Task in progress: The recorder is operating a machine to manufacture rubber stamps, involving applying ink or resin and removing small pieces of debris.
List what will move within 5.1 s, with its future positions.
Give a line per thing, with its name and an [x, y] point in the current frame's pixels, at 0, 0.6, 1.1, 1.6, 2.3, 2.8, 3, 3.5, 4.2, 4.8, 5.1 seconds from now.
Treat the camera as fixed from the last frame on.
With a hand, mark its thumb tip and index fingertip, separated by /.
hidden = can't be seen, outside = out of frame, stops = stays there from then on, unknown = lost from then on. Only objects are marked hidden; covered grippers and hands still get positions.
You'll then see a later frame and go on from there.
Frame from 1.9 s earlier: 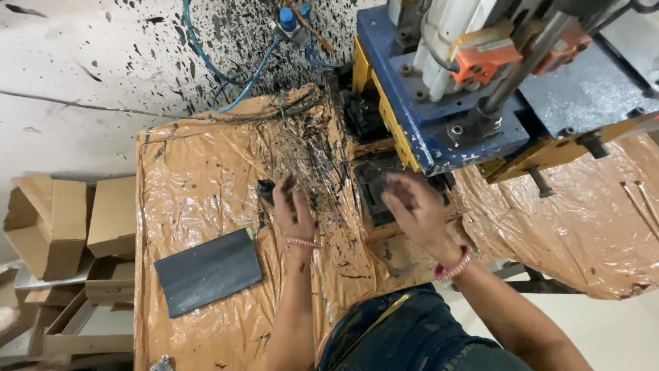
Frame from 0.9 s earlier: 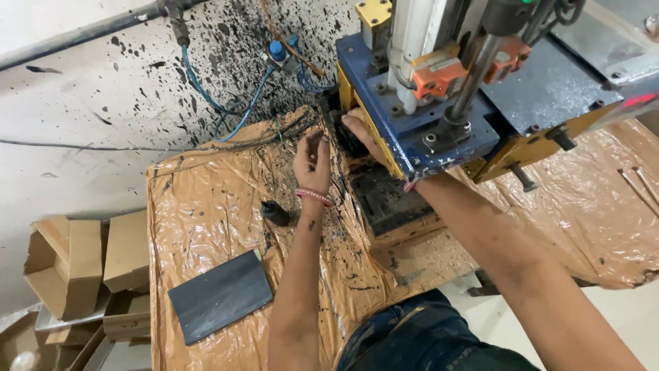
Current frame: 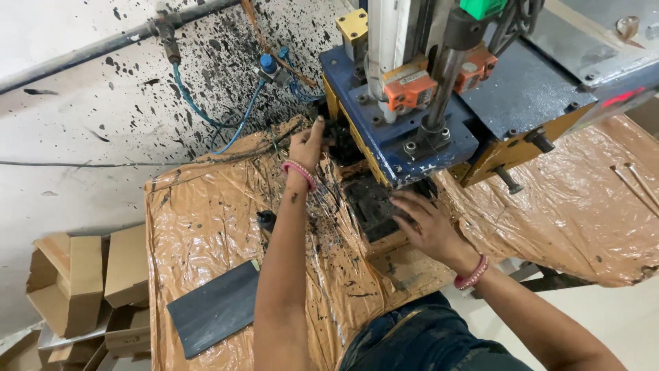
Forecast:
left hand: [316, 123]/[322, 133] [328, 132]/[327, 119] [328, 137]/[319, 118] [344, 148]/[324, 129] [324, 148]/[319, 135] [294, 148]/[297, 137] [305, 210]/[298, 190] [315, 278]/[314, 281] [324, 284]/[318, 290] [324, 286]/[318, 288] [305, 267]/[285, 267]
right hand: [397, 220]/[394, 199] [410, 234]/[406, 218] [433, 237]/[431, 221] [464, 242]/[463, 225] [461, 244]/[462, 228] [550, 150]/[539, 134] [537, 139]/[528, 127] [476, 196]/[470, 199] [426, 248]/[436, 253] stops

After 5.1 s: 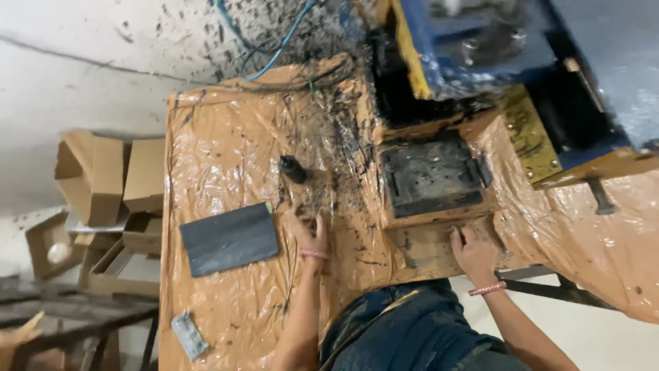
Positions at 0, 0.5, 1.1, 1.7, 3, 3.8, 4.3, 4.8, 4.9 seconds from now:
small black ink bottle: [292, 169] [291, 171] [358, 140] [359, 107] [292, 177] stops
left hand: [321, 216]/[301, 211] [304, 170]/[283, 161] [350, 150]/[334, 121] [340, 122]/[348, 89] [305, 179]/[284, 169] [300, 203]/[284, 185] [296, 205]/[278, 191] stops
right hand: [455, 230]/[463, 236] [455, 232]/[462, 238] [453, 234]/[462, 241] [451, 234]/[460, 239] [451, 233]/[459, 238] outside outside outside outside

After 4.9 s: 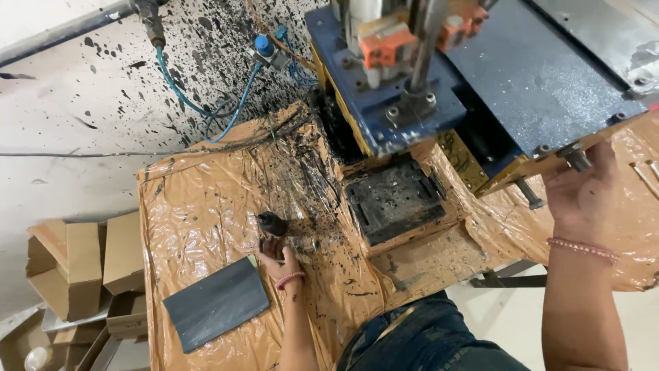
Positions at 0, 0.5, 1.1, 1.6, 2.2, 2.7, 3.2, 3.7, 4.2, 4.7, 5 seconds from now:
left hand: [284, 248]/[263, 239] [285, 248]/[263, 238] [283, 246]/[257, 239] [283, 246]/[260, 237] [279, 250]/[269, 243] [281, 253]/[267, 243] [281, 252]/[270, 242] [281, 252]/[271, 241] [280, 254]/[270, 242] [275, 190]/[271, 183] [299, 110]/[310, 118]
right hand: [609, 143]/[590, 130] [573, 162]/[569, 162] [610, 169]/[585, 176] [602, 169]/[584, 176] [596, 145]/[576, 134] [598, 151]/[582, 141] [605, 151]/[587, 135] [606, 148]/[587, 135] [610, 147]/[592, 129] [463, 206]/[454, 207] [333, 139]/[356, 118]

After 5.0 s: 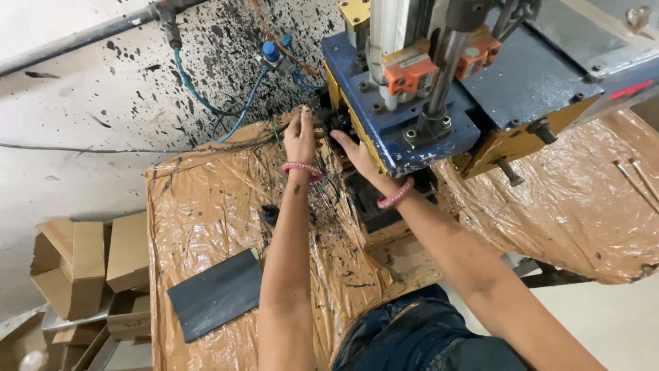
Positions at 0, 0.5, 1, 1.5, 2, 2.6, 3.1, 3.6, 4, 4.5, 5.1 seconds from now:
left hand: [305, 112]/[314, 120] [333, 113]/[335, 110] [326, 115]/[326, 110] [331, 119]/[332, 112] [323, 117]/[323, 113] [320, 126]/[325, 114] [286, 162]/[280, 149] [293, 171]/[289, 160] [271, 187]/[266, 179] [280, 196]/[277, 187] [289, 214]/[286, 207]
right hand: [336, 137]/[357, 118] [355, 150]/[353, 135] [364, 200]/[359, 185] [364, 208]/[360, 198] [366, 205]/[362, 193] [359, 173]/[357, 149] [344, 140]/[361, 115] [345, 134]/[359, 137] [495, 187]/[492, 175] [572, 137]/[550, 122] [505, 184]/[492, 182]

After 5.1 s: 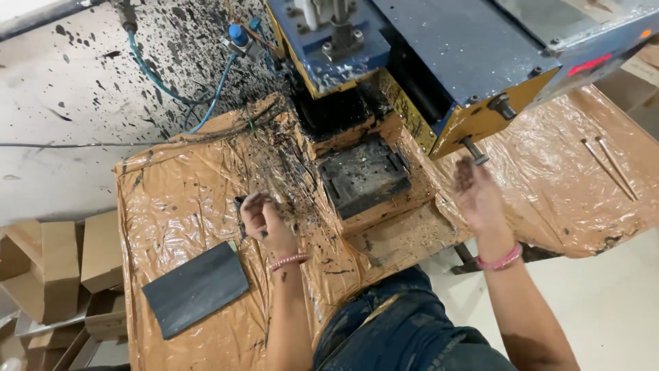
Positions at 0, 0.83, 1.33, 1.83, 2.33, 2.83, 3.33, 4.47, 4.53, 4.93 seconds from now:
left hand: [267, 201]/[262, 193] [256, 217]/[259, 214] [253, 217]/[254, 216] [235, 218]/[237, 219] [276, 110]/[289, 114] [302, 87]/[316, 106] [312, 98]/[316, 104] [302, 102]/[303, 110] [301, 98]/[304, 118] [309, 102]/[312, 98]
right hand: [479, 161]/[467, 159] [404, 234]/[407, 230] [505, 179]/[500, 172] [568, 127]/[556, 109] [350, 166]/[357, 158] [328, 117]/[329, 101] [333, 148]/[325, 130] [375, 207]/[371, 195] stops

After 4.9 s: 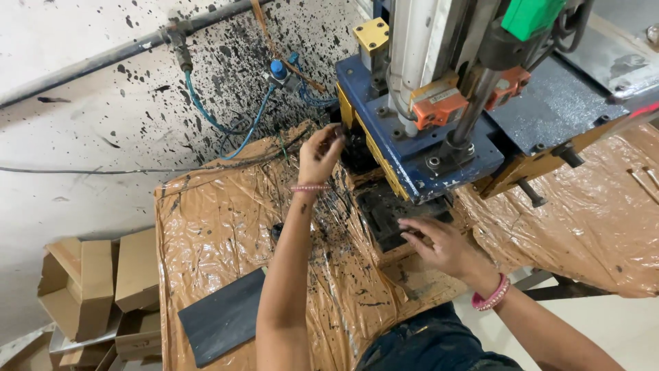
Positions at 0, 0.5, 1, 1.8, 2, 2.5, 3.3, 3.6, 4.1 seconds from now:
left hand: [340, 136]/[342, 132] [330, 126]/[325, 129] [345, 142]/[337, 123] [339, 141]/[330, 118] [325, 145]/[330, 120] [332, 146]/[328, 127] [297, 231]/[295, 220] [318, 224]/[319, 217] unknown
right hand: [405, 242]/[402, 225] [410, 248]/[408, 218] [405, 253]/[402, 231] [412, 255]/[410, 244] [398, 243]/[395, 228] [353, 152]/[356, 138] [354, 150]/[373, 144] [372, 154]/[389, 147] [571, 167]/[559, 155]

